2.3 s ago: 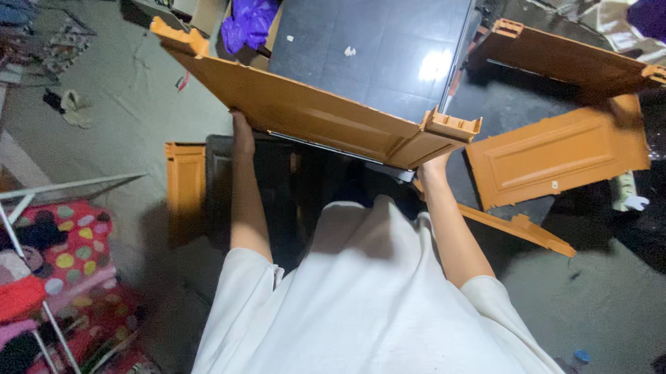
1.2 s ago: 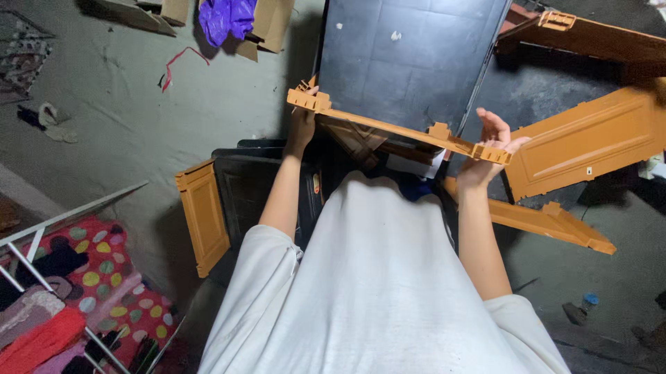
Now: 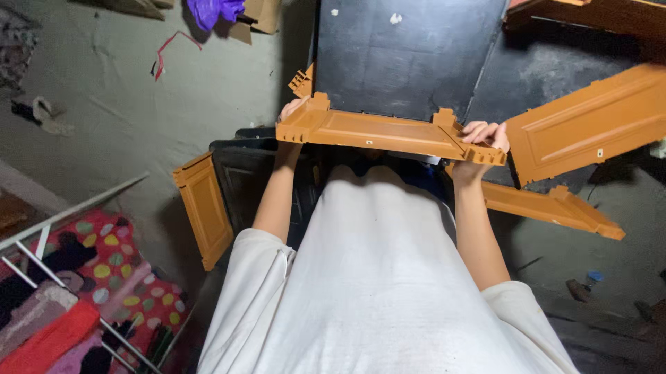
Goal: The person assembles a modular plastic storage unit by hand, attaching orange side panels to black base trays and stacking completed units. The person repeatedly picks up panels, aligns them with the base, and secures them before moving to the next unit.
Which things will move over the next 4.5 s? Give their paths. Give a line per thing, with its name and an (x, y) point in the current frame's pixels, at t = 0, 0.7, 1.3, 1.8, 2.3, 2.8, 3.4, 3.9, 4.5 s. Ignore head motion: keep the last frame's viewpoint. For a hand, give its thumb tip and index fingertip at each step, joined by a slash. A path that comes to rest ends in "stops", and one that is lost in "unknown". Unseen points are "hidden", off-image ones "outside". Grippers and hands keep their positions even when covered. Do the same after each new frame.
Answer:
orange side panel with corner clips: (387, 132) outside stops
orange panel with curved ends: (591, 125) (591, 125) (591, 125) (591, 125) (591, 125) (619, 45) outside outside outside
orange side panel with corner clips: (541, 208) (542, 177) (556, 141) (545, 138) (509, 137) (496, 132) (503, 128) (504, 129) (520, 122)
left hand: (318, 115)/(315, 104) (440, 145)/(438, 135) (586, 145)/(580, 137) (603, 143)/(591, 141) (617, 127)/(608, 118) (605, 127)/(595, 120) (604, 130)/(605, 110) (601, 136)/(606, 116) outside
right hand: (509, 126)/(478, 140) (592, 168)/(595, 166) (620, 221)/(596, 208) outside/(637, 198) outside/(663, 105) (649, 64)/(642, 63) outside outside outside

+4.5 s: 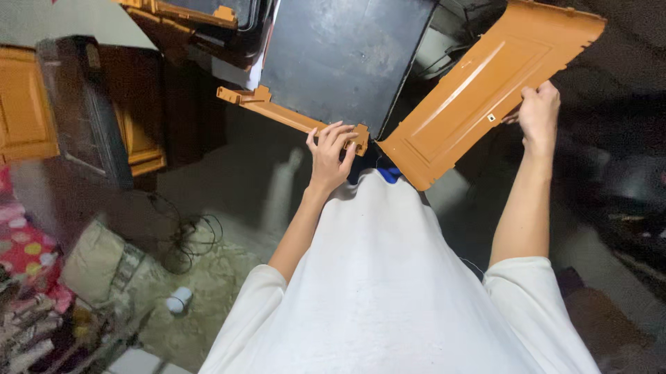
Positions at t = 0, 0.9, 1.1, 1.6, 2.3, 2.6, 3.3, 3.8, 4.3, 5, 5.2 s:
orange panel with curved ends: (484, 93) (447, 52) (454, 48) (447, 42) (440, 48) (442, 42) (440, 63) (430, 79) (410, 113) (407, 121) (407, 119)
orange side panel with corner clips: (293, 118) (307, 125) (314, 125) (316, 129) (322, 120) (321, 116) (339, 132) (324, 133) (315, 119) stops
left hand: (353, 147)/(355, 137) (416, 178)/(396, 152) (425, 169)/(410, 151) (418, 164)/(398, 158) (414, 155)/(404, 148) (414, 156)/(404, 149) (414, 161)/(381, 149) (383, 164)/(371, 149) (377, 139)/(372, 128) stops
right hand: (525, 88)/(517, 85) (470, 20)/(465, 37) (472, 10)/(467, 27) (465, 6)/(462, 15) (461, 31)/outside (453, 67)/(447, 45) (441, 78)/(440, 55) (414, 157)/(414, 147) (407, 143)/(410, 141) (402, 147)/(408, 143) (401, 145)/(405, 140)

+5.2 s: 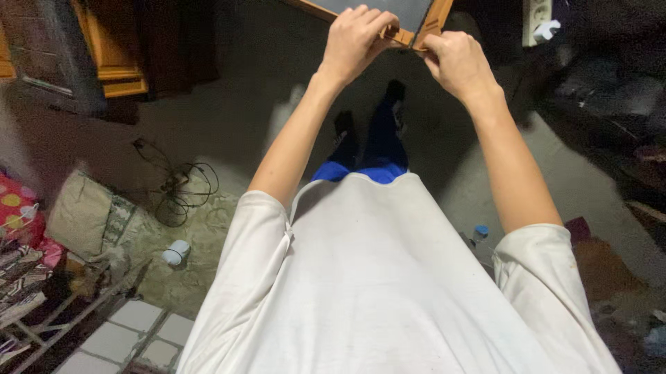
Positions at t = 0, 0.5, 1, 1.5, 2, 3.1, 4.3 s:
orange panel with curved ends: (435, 19) (435, 11) (435, 11) (433, 3) outside outside outside
orange side panel with corner clips: (325, 11) (323, 4) (309, 5) outside outside outside (323, 11)
left hand: (397, 44)/(392, 26) (391, 45)/(385, 25) (378, 59)/(371, 37) (379, 55)/(369, 35) (382, 56)/(372, 39) (386, 56)/(380, 32) (411, 83)/(405, 65)
right hand: (422, 57)/(427, 51) (421, 49)/(428, 45) (418, 66)/(417, 58) (410, 60)/(413, 60) (413, 58)/(419, 59) (409, 67)/(411, 56) outside

